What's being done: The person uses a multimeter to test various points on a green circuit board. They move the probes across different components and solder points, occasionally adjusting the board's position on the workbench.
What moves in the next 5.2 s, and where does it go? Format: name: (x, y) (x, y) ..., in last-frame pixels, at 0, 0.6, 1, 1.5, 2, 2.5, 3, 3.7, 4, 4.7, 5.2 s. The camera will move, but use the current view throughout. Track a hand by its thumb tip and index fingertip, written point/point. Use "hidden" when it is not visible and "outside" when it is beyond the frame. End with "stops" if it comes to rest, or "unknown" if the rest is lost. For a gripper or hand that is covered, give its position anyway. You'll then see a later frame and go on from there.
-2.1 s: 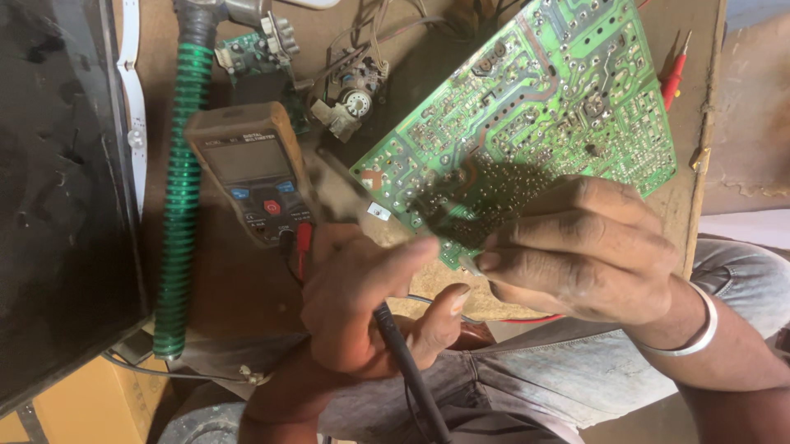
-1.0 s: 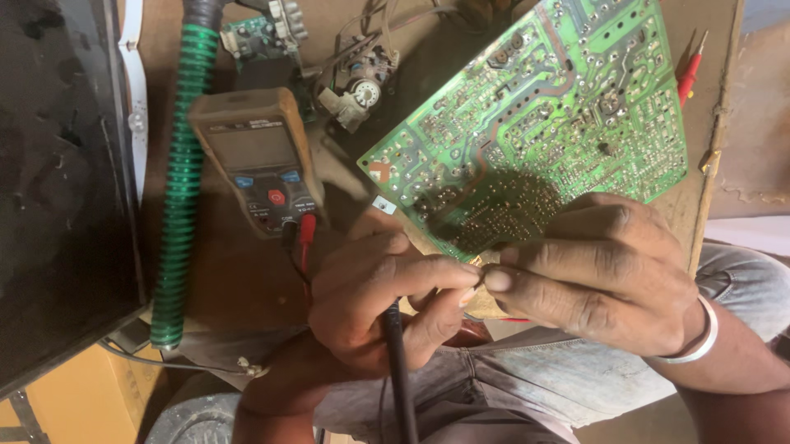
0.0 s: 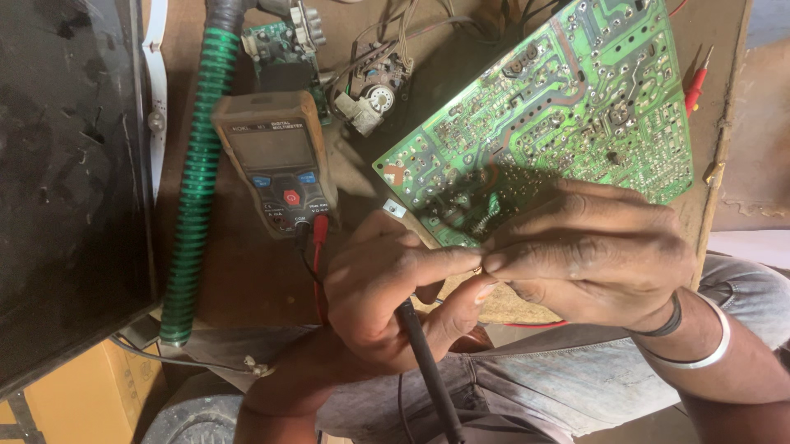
black multimeter probe: (416, 338) (412, 328) (399, 316) (394, 310) (428, 333) (415, 343) (415, 345) (429, 343) (424, 340) (424, 347) (426, 356)
small white electronic component: (481, 268) (471, 263) (467, 264) (451, 264) (496, 243) (504, 265) (498, 270) (496, 279) (499, 272) (504, 286) (490, 298)
left hand: (485, 286)/(468, 256) (468, 271)/(457, 261) (463, 273)/(449, 262) (450, 277)/(438, 270) (476, 261)/(475, 230) (481, 278)/(483, 252) (475, 282)/(479, 261) (470, 277)/(468, 266) (465, 271)/(468, 256) (485, 286)/(482, 272) (472, 295)/(463, 287)
right hand: (494, 273)/(499, 260) (474, 284)/(485, 256) (470, 274)/(478, 250) (465, 276)/(466, 255) (493, 250)/(505, 218) (507, 269)/(508, 240) (504, 277)/(500, 247) (503, 290)/(497, 256) (508, 282)/(506, 251) (508, 305)/(505, 269) (496, 312)/(494, 282)

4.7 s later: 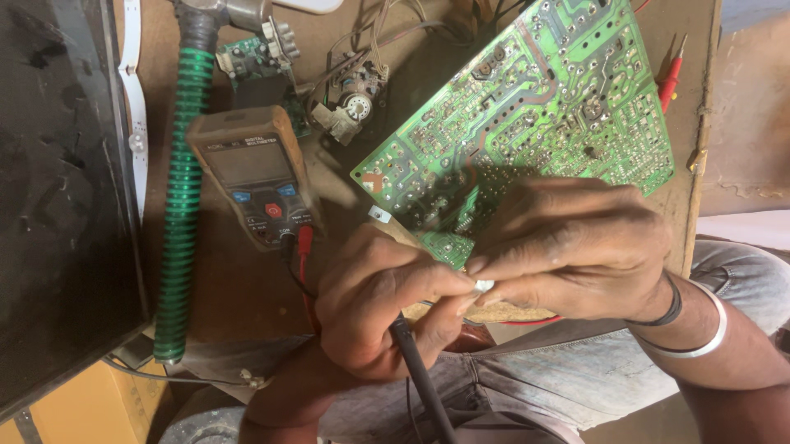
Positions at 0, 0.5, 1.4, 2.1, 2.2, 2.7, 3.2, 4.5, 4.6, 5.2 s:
black multimeter probe: (409, 350) (409, 358) (388, 337) (337, 336) (341, 318) (335, 315) (325, 313) (332, 298) stops
small white electronic component: (484, 285) (470, 298) (452, 269) (474, 146) (471, 149) hidden hidden hidden hidden hidden
left hand: (467, 287)/(460, 273) (454, 295)/(443, 289) (457, 277)/(441, 258) (347, 288)/(314, 181) (325, 324)/(304, 184) (344, 346)/(365, 258) (333, 345)/(360, 260) (411, 291)/(349, 255) stops
right hand: (488, 304)/(482, 268) (477, 312)/(473, 282) (465, 276)/(464, 256) (498, 169)/(499, 163) (484, 167)/(490, 160) (434, 151)/(423, 141) (438, 158)/(426, 152) (430, 170)/(410, 154) (432, 173)/(411, 158) (438, 180)/(409, 160)

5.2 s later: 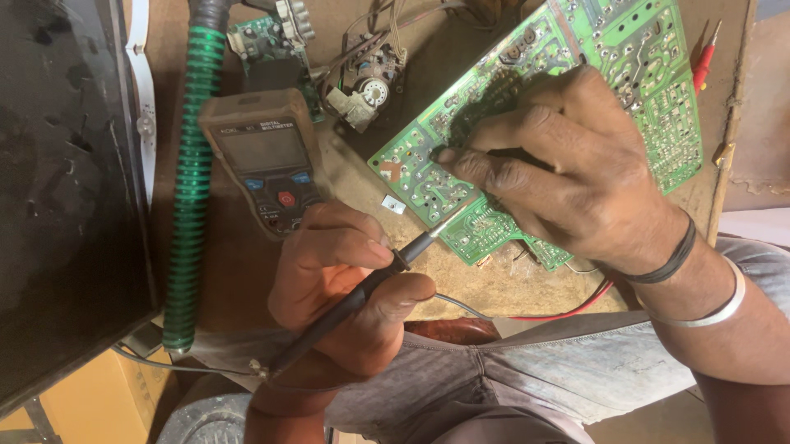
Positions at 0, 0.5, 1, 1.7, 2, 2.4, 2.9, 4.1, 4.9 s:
black multimeter probe: (358, 297) (357, 292) (359, 292) (380, 274) (394, 252) (388, 267) (381, 263) (358, 265) (358, 264)
large green circuit board: (560, 126) (560, 126) (560, 126) (566, 129) (566, 127) (575, 134) (574, 120) stops
left hand: (438, 289)/(380, 254) (425, 283)/(377, 248) (423, 278)/(383, 247) (430, 232)/(404, 222) (435, 242)/(415, 229) (435, 267)/(402, 246) (422, 256)/(396, 240) (394, 263)/(385, 231) (387, 252)/(382, 232)
right hand: (472, 179)/(446, 157) (463, 178)/(445, 162) (465, 174)/(458, 168) (523, 117)/(511, 112) (514, 128)/(509, 121) (507, 179)/(497, 170) (503, 187)/(491, 169) (509, 214)/(493, 190) (499, 222)/(493, 198)

